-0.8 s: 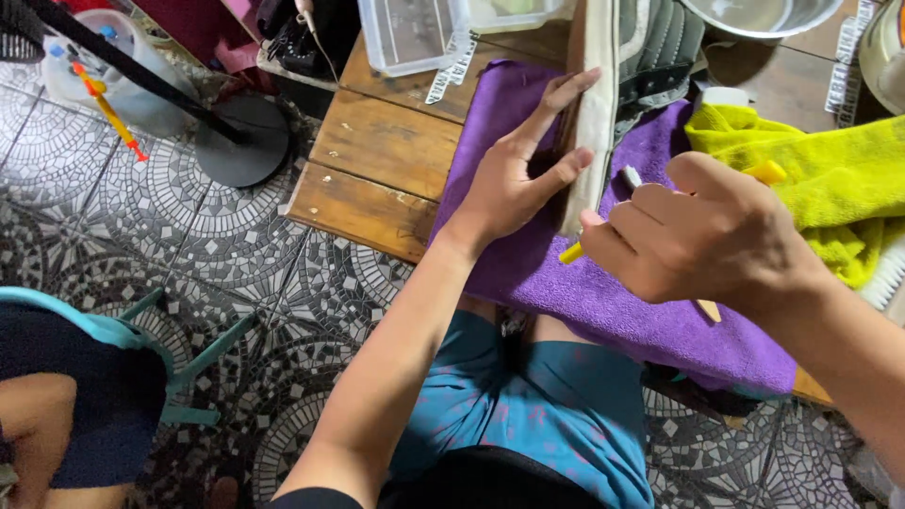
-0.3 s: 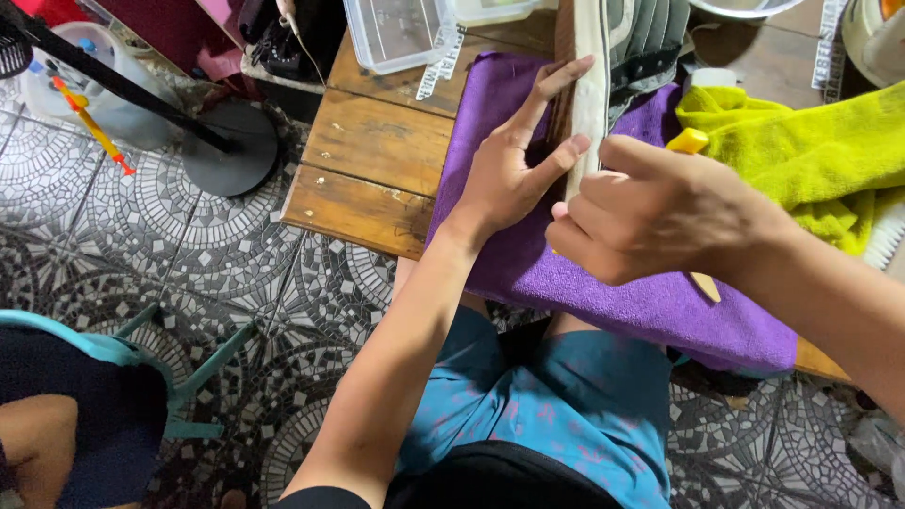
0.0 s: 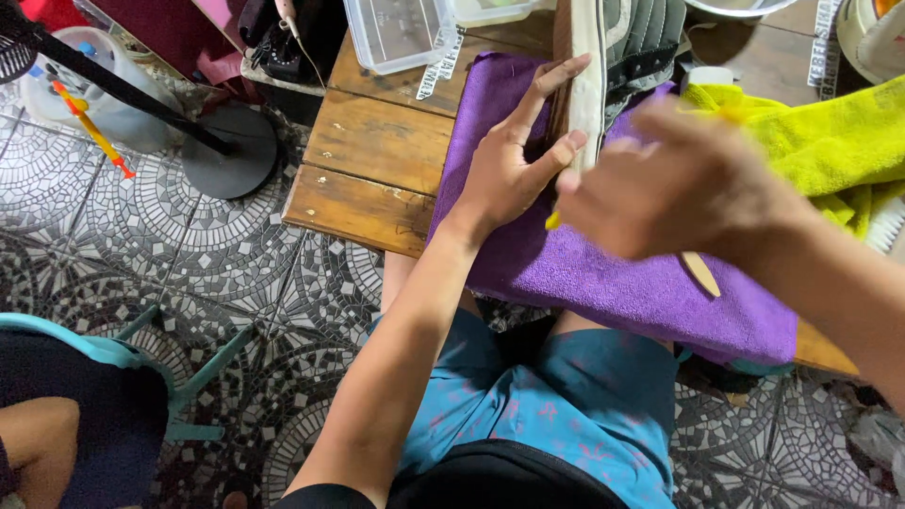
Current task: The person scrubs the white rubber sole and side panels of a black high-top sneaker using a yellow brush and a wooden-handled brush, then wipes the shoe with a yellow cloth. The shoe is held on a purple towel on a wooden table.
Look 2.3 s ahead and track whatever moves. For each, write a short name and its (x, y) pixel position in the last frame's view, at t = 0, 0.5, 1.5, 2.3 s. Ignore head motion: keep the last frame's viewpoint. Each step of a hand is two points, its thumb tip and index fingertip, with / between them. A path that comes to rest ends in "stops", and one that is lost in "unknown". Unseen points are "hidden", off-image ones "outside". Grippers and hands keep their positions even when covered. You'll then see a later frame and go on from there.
yellow brush: (639, 170) (642, 187) (582, 248) (597, 240)
right hand: (561, 169)/(599, 208) (571, 181)/(614, 230) (578, 255)/(566, 268) (590, 238)/(595, 245)

